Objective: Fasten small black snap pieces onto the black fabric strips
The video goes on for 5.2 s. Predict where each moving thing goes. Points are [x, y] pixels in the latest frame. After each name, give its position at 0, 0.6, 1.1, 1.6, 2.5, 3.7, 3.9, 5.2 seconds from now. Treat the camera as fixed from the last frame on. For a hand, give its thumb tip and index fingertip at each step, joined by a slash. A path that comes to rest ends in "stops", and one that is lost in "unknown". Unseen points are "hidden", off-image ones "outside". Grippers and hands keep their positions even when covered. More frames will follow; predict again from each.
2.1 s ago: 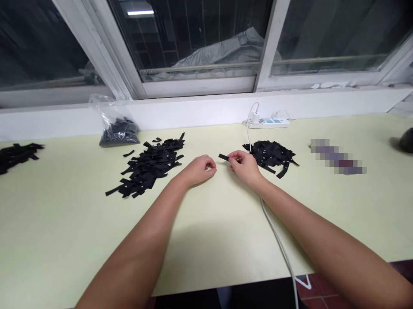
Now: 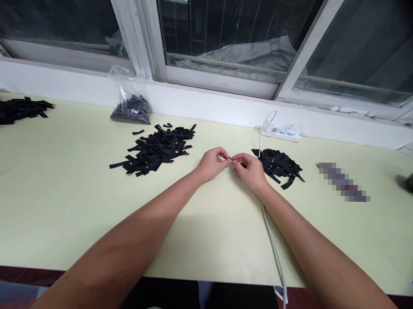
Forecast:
left hand: [232, 161]/[228, 160] [232, 163]/[233, 162] [233, 165]/[230, 163] [232, 164]/[232, 164] [232, 166]/[230, 166] [231, 167]/[229, 166] [231, 167]/[229, 167] [230, 170]/[230, 170]
right hand: [234, 162]/[232, 160] [233, 164]/[231, 162] [234, 164]/[232, 161] [233, 165]/[233, 163] [232, 166]/[231, 163] [230, 167]/[230, 162] [230, 167]/[230, 162] [230, 170]/[231, 164]

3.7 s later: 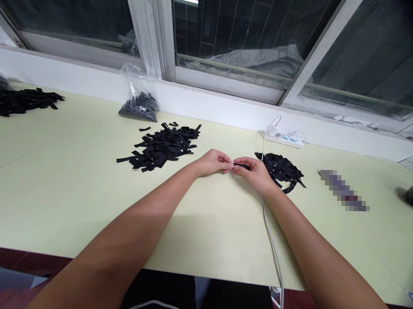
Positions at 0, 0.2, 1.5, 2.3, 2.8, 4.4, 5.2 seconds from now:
black fabric strip: [241, 166] [241, 166] [239, 168] [237, 161] [274, 158] [285, 162] hidden
left hand: [235, 168]/[233, 167] [235, 168]/[233, 168] [233, 171]/[233, 171] [231, 160]/[231, 157] [232, 159]/[230, 157] [231, 162]/[230, 161] [231, 162]/[230, 161]
right hand: [234, 168]/[233, 163] [234, 168]/[234, 163] [233, 171]/[235, 165] [242, 161]/[240, 159] [274, 157]/[274, 155] [282, 166]/[280, 160] unknown

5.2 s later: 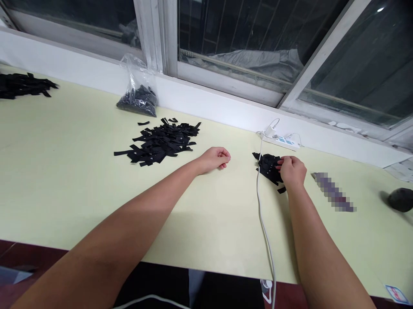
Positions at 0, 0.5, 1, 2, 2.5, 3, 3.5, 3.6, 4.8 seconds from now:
black fabric strip: hidden hidden hidden [234, 164] [228, 171] [231, 165] [235, 163] stops
left hand: [230, 160]/[229, 160] [220, 154]/[223, 153] [195, 150]/[200, 146] [236, 167]/[237, 159] [236, 153]/[220, 159] [227, 151]/[228, 157] [232, 165]/[235, 165] [230, 163]/[235, 164] [230, 161]/[234, 165]

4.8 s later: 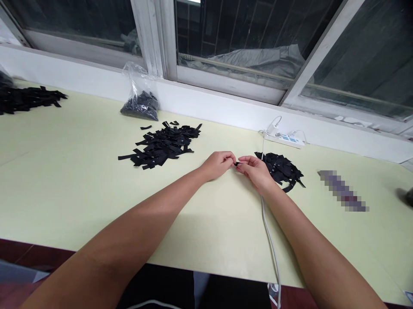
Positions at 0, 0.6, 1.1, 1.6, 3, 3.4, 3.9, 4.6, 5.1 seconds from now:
left hand: [231, 161]/[235, 165] [230, 162]/[234, 168] [235, 164]/[238, 164] [234, 167]/[237, 166] [233, 164]/[237, 163] [235, 163]/[239, 162] [236, 160]/[238, 161] [240, 165]/[234, 166] [239, 165]/[234, 164]

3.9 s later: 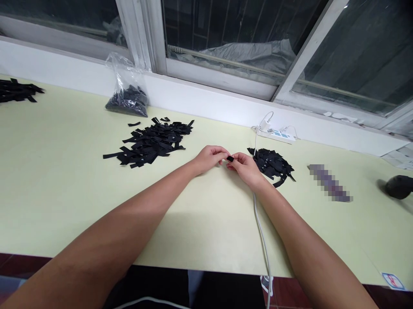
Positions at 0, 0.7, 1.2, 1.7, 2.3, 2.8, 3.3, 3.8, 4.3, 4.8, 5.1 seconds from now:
black fabric strip: [230, 159] [230, 165] [228, 166] [227, 167] [228, 162] [226, 160] [230, 161] [229, 157] [228, 161] [231, 163] [232, 164]
left hand: [228, 156]/[230, 158] [232, 161]/[225, 163] [231, 161]/[226, 161] [233, 161]/[225, 163] [230, 159]/[227, 160] [231, 154]/[228, 154] [227, 159]/[228, 156] [226, 156]/[226, 157] [224, 164]/[226, 169] [225, 163]/[221, 170] [224, 163]/[221, 170]

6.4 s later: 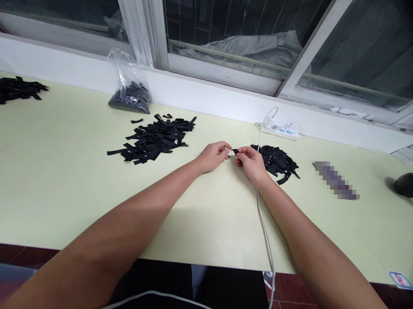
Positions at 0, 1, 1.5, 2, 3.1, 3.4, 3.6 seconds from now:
right hand: [236, 154]/[237, 153] [236, 155]/[237, 152] [235, 155]/[236, 153] [234, 157]/[231, 155] stops

